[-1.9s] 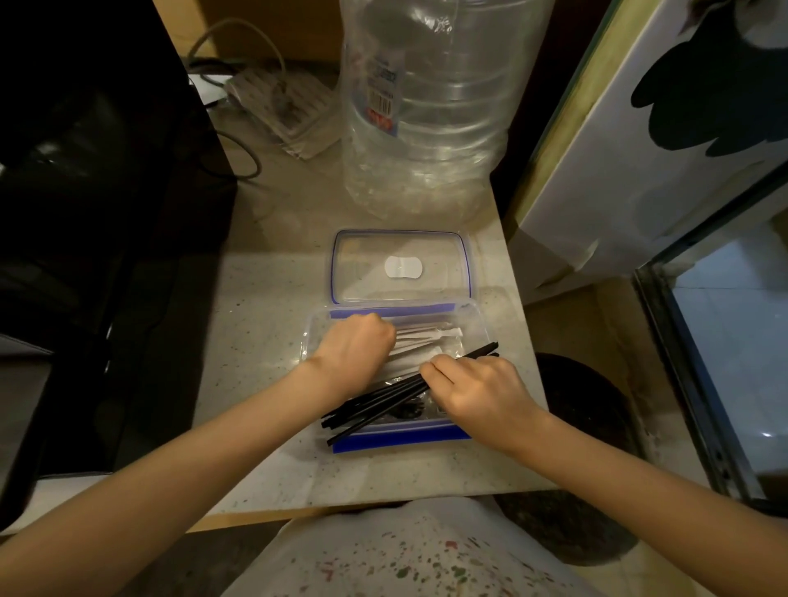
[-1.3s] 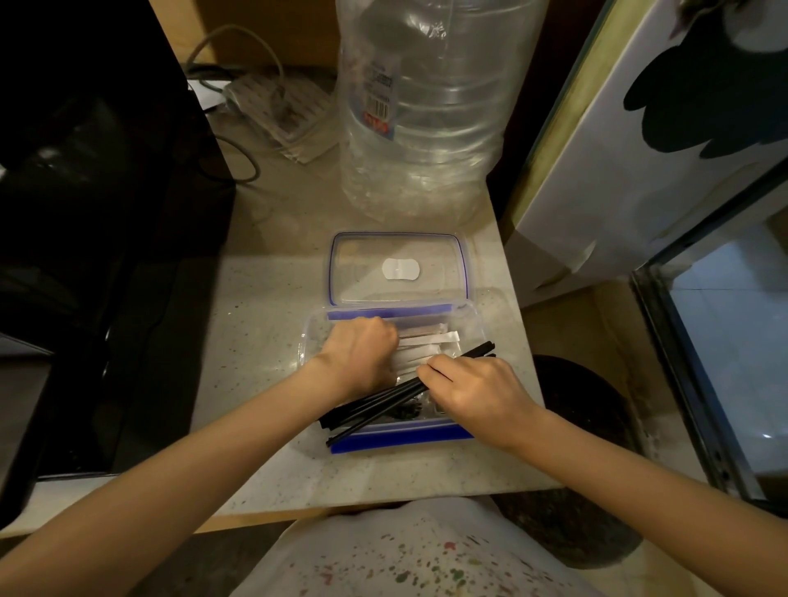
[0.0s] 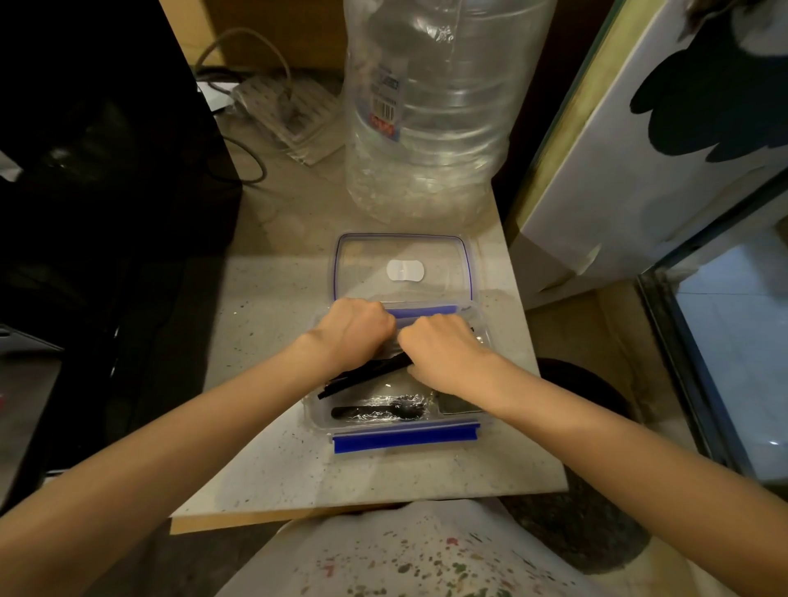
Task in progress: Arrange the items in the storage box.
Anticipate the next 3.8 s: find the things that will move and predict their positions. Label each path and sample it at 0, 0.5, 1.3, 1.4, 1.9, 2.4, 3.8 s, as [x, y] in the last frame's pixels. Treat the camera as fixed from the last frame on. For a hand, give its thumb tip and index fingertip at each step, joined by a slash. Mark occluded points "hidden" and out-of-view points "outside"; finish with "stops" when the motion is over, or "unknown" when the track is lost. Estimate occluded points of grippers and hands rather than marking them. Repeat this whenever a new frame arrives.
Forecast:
left hand: [384, 325]/[382, 324] [382, 327]/[376, 322] [382, 326]/[377, 328] [384, 325]/[377, 326] [383, 326]/[376, 325] [372, 339]/[364, 333] [362, 336]/[360, 337]
right hand: [408, 346]/[405, 340] [422, 353]/[409, 347] [407, 353]/[396, 350] [409, 356]/[397, 353] [416, 356]/[401, 351] [437, 349]/[422, 350] [433, 326]/[424, 322]

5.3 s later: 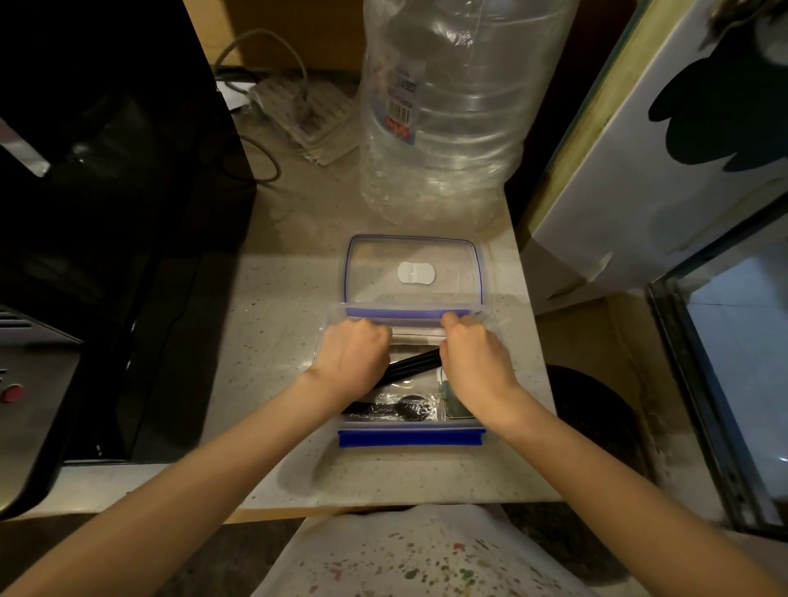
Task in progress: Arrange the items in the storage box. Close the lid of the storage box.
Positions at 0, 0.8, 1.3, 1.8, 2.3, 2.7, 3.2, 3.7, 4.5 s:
clear lid with blue rim and label: [414, 272] [414, 272] [414, 272] [414, 272] [414, 272] [414, 272] [416, 272] [413, 250] [420, 341]
left hand: [380, 334]/[376, 336] [374, 327]/[379, 314] [385, 336]/[381, 341] [385, 366]/[382, 360] [382, 363]/[377, 363] [381, 338]/[380, 338] [350, 260]/[337, 262] [325, 248]/[328, 246] [370, 412]/[333, 316]
right hand: [451, 339]/[444, 319] [456, 357]/[444, 353] [460, 312]/[451, 298] [448, 386]/[442, 360] [453, 385]/[453, 374] [462, 322]/[454, 313] [487, 270]/[497, 280] [500, 249]/[495, 257] [499, 345]/[503, 315]

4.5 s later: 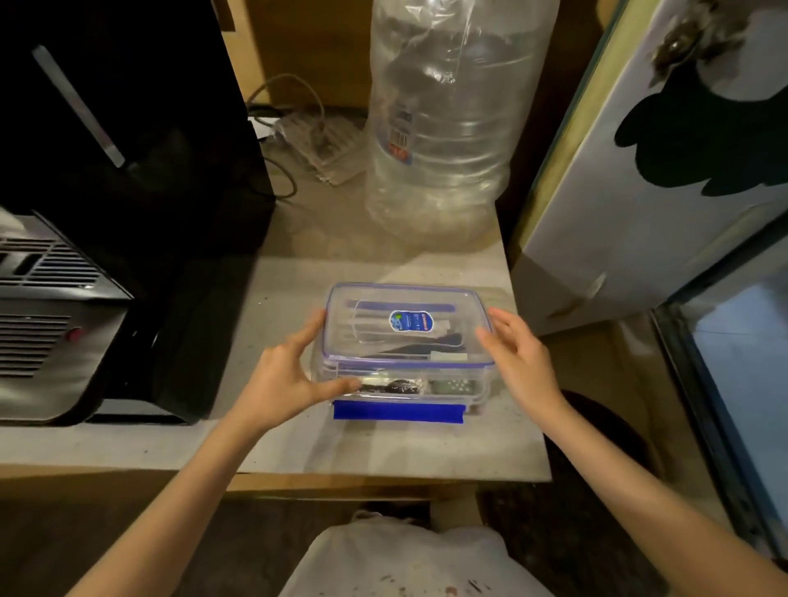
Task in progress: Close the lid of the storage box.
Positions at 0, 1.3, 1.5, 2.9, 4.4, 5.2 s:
clear lid with blue rim and label: [408, 324] [401, 339] [401, 336] [401, 342] stops
left hand: [360, 379]/[332, 298] [347, 390]/[324, 320] [343, 389]/[318, 324] [367, 428]/[381, 375] [393, 308]/[382, 275] [390, 301]/[381, 282]
right hand: [479, 331]/[484, 307] [472, 345]/[481, 319] [470, 340]/[479, 313] [423, 438]/[410, 378] [407, 305]/[412, 273] [409, 302]/[417, 294]

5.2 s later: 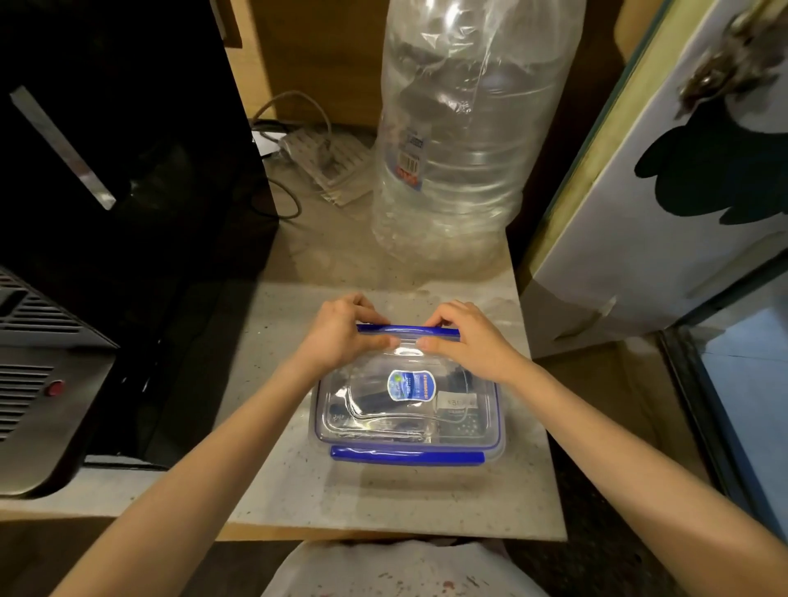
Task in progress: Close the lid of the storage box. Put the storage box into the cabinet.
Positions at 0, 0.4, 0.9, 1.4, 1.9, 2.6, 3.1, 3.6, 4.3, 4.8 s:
bundle of black straws: hidden [408, 378] [409, 361] [419, 335] [502, 162] hidden hidden hidden hidden hidden
clear storage box with blue clips: [408, 402] [409, 375] [404, 356] [416, 329] [521, 40] hidden hidden hidden hidden hidden
clear lid with blue rim and label: [409, 388] [412, 360] [405, 341] [417, 303] outside hidden hidden hidden hidden hidden
left hand: [397, 340]/[387, 317] [386, 329]/[371, 294] [380, 431]/[367, 333] [398, 403]/[380, 317] [453, 143]/[422, 5] unknown
right hand: [417, 341]/[425, 331] [440, 325]/[455, 322] [462, 364]/[464, 343] [442, 398]/[465, 305] [565, 162]/[594, 29] unknown

